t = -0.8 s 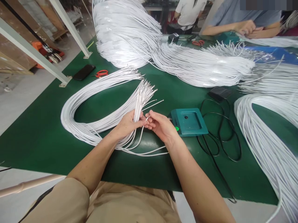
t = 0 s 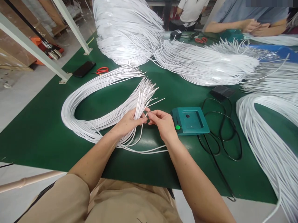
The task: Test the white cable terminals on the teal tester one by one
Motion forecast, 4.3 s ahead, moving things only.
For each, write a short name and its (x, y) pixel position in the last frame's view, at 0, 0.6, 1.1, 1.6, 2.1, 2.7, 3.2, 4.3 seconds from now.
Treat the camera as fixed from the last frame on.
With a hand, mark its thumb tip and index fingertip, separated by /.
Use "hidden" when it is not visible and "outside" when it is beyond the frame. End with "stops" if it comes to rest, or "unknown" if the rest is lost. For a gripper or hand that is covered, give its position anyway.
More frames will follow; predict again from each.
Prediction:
single white cable: (141, 133) (141, 136) (144, 136) (143, 136) (152, 129) hidden hidden hidden
single white cable: hidden hidden hidden hidden hidden (143, 126) (141, 129) (141, 132)
left hand: (148, 119)/(149, 112) (148, 121)/(149, 113) (150, 123)/(148, 116) (150, 123)/(148, 117) (146, 116)/(146, 114) (147, 115)/(148, 112) (149, 117)/(144, 116) (149, 118)/(145, 116)
right hand: (148, 113)/(148, 116) (162, 119)/(161, 119) (166, 117)/(161, 120) (170, 112)/(172, 104) (137, 144)/(137, 146) (154, 109)/(156, 113) (149, 111)/(148, 114) (152, 107)/(149, 114)

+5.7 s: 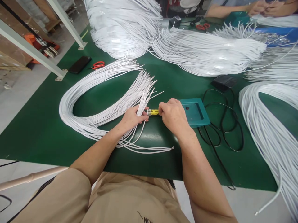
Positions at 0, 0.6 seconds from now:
left hand: (150, 117)/(149, 109) (145, 112)/(144, 105)
right hand: (165, 111)/(160, 113) (148, 113)/(149, 114)

